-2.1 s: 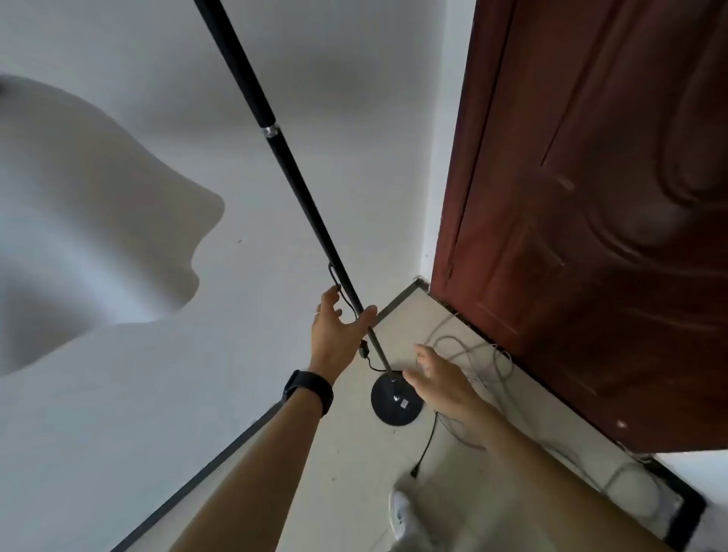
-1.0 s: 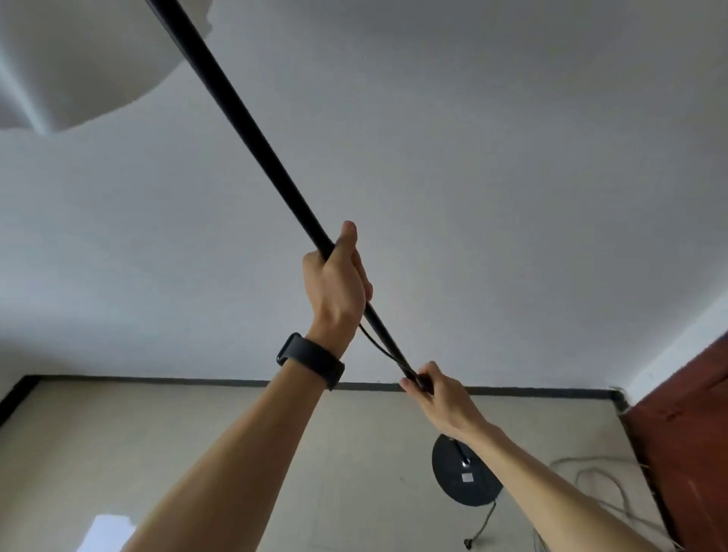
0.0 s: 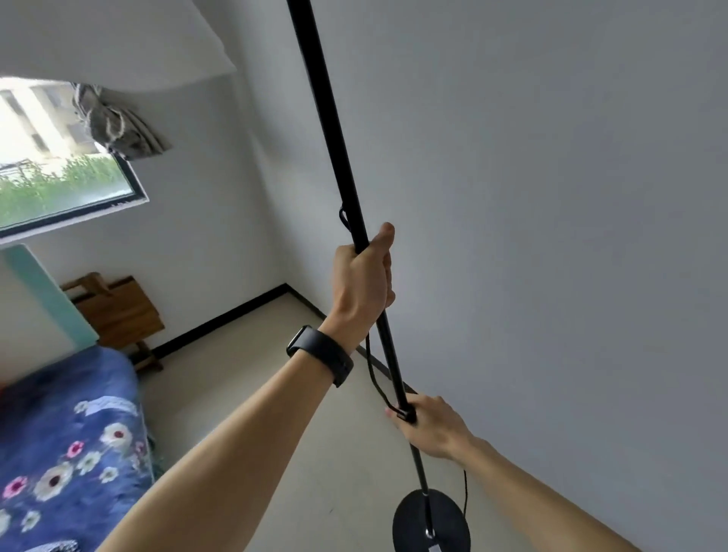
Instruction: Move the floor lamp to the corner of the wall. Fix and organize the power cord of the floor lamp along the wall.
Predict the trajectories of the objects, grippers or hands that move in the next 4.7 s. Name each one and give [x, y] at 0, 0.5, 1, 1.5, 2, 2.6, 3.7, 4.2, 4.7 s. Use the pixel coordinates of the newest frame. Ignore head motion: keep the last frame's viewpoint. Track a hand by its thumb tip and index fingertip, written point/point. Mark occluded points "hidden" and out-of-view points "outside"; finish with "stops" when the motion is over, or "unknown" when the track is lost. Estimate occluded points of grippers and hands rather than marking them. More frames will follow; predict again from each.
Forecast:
black floor lamp with white shade: [351, 207] [242, 169] [215, 178] [246, 185] [244, 194] [246, 204] [264, 258] stops
black power cord with switch and plug: [404, 413] [300, 286] [255, 248] [260, 226] [278, 221] [278, 224] [279, 241] [283, 256] [290, 260]
left hand: [389, 231]/[367, 269] [266, 169]/[257, 190] [219, 168]/[211, 180] [242, 172]/[235, 178] [242, 177]/[240, 183] [243, 183]/[244, 189] [273, 226]/[275, 229] [276, 238]/[279, 242] [278, 248]/[282, 251]
right hand: [387, 411]/[405, 423] [288, 284]/[306, 296] [256, 256]/[252, 253] [255, 230]/[264, 234] [268, 214]/[272, 216] [271, 218]/[273, 217] [272, 236]/[276, 236] [285, 258]/[285, 262] [295, 271]/[294, 276]

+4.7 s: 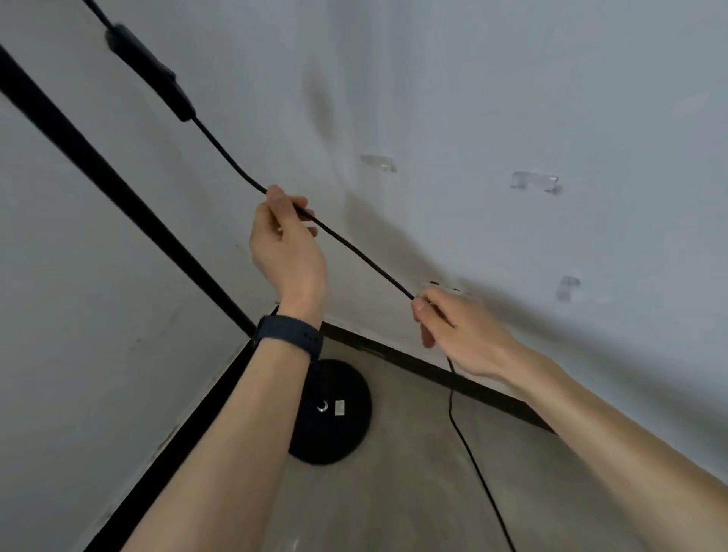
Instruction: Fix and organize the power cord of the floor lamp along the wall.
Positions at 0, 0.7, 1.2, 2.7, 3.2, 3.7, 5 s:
black power cord with switch and plug: [347, 245] [353, 203] [321, 175] [417, 174] [467, 192] [487, 182] [551, 185]
left hand: [270, 191]/[306, 206] [329, 181]/[350, 192] [348, 165]/[330, 170] [437, 187]/[445, 200] [449, 176]/[455, 195] [498, 175]/[506, 207] [569, 291]/[555, 295]
right hand: [414, 300]/[420, 326] [431, 235]/[443, 262] [392, 152]/[400, 161] [465, 281]/[468, 302] [597, 182]/[604, 212] [704, 114]/[703, 145] [550, 335]/[530, 355]

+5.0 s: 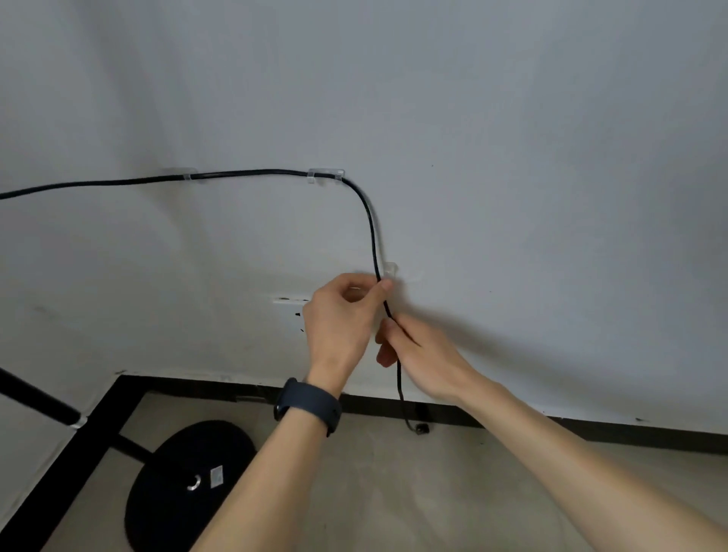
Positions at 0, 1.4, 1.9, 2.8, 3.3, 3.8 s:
black power cord with switch and plug: [353, 186] [362, 175] [403, 211] [422, 269] [425, 268] [419, 269]
left hand: [388, 273]/[381, 281] [344, 348]/[355, 337] [313, 403]/[316, 425] [299, 387]/[298, 388] [304, 383]/[305, 386] [311, 374]/[299, 392]
right hand: [386, 318]/[377, 342] [385, 330]/[377, 351] [369, 334]/[361, 341] [355, 364]/[346, 376] [352, 362]/[349, 374] [380, 368]/[375, 383]

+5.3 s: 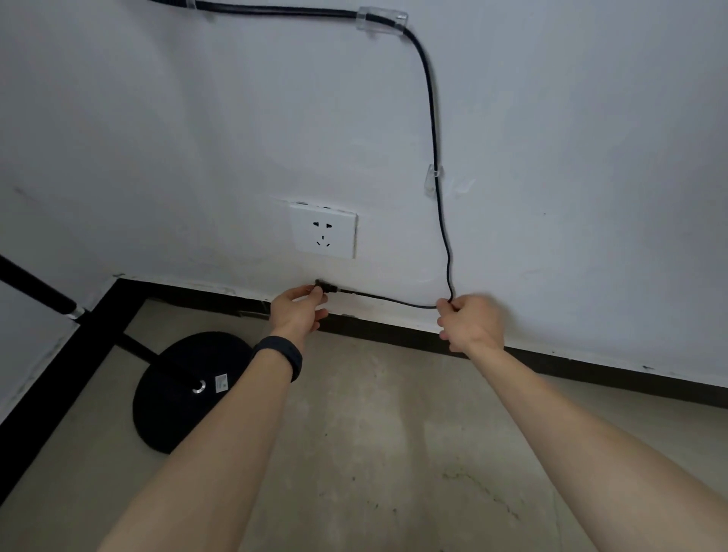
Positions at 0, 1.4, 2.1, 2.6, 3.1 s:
black power cord with switch and plug: [430, 91] [417, 79] [434, 131] [445, 215] [447, 216]
right hand: [439, 300]/[440, 324] [441, 305]/[433, 325] [395, 307]/[392, 310] [378, 308]/[376, 309] [376, 301]/[371, 309]

